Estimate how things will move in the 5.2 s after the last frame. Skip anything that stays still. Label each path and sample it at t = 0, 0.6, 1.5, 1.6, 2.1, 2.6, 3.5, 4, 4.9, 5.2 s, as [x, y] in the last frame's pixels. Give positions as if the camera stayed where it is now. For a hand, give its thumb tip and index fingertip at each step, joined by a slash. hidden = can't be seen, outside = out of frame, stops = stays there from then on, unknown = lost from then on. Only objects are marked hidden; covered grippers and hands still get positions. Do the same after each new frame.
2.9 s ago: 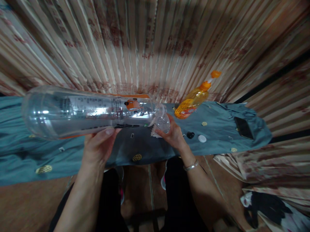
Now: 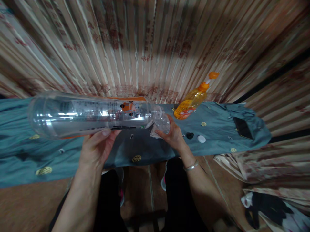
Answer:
left hand: [118, 127]/[104, 110] [117, 131]/[101, 109] [120, 129]/[106, 111] [120, 129]/[108, 110] [121, 129]/[108, 108] [122, 130]/[108, 110] [123, 132]/[107, 109] stops

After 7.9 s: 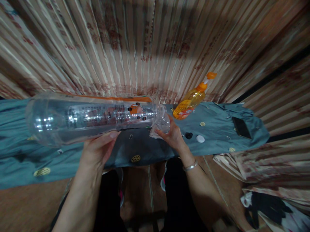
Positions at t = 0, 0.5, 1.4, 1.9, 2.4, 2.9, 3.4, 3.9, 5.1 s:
large clear water bottle with orange strap: [95, 118] [94, 118] [94, 118] [95, 118] [95, 118] [96, 118] [96, 118] [96, 117] [106, 108]
left hand: [125, 130]/[108, 107] [123, 131]/[109, 110] [123, 131]/[109, 107] [124, 130]/[109, 107] [122, 130]/[110, 109] [124, 130]/[109, 107] [125, 131]/[110, 108] [125, 130]/[112, 109] [122, 119]/[116, 108]

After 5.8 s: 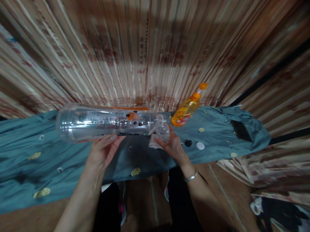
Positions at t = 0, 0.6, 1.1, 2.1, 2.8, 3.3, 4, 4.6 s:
large clear water bottle with orange strap: [107, 123] [106, 124] [105, 125] [103, 126] [100, 125] stops
left hand: [118, 133]/[113, 121] [122, 135]/[112, 122] [124, 134]/[113, 121] [124, 133]/[111, 121] [123, 133]/[109, 116] [122, 133]/[109, 117] [123, 133]/[110, 114] [123, 134]/[111, 118]

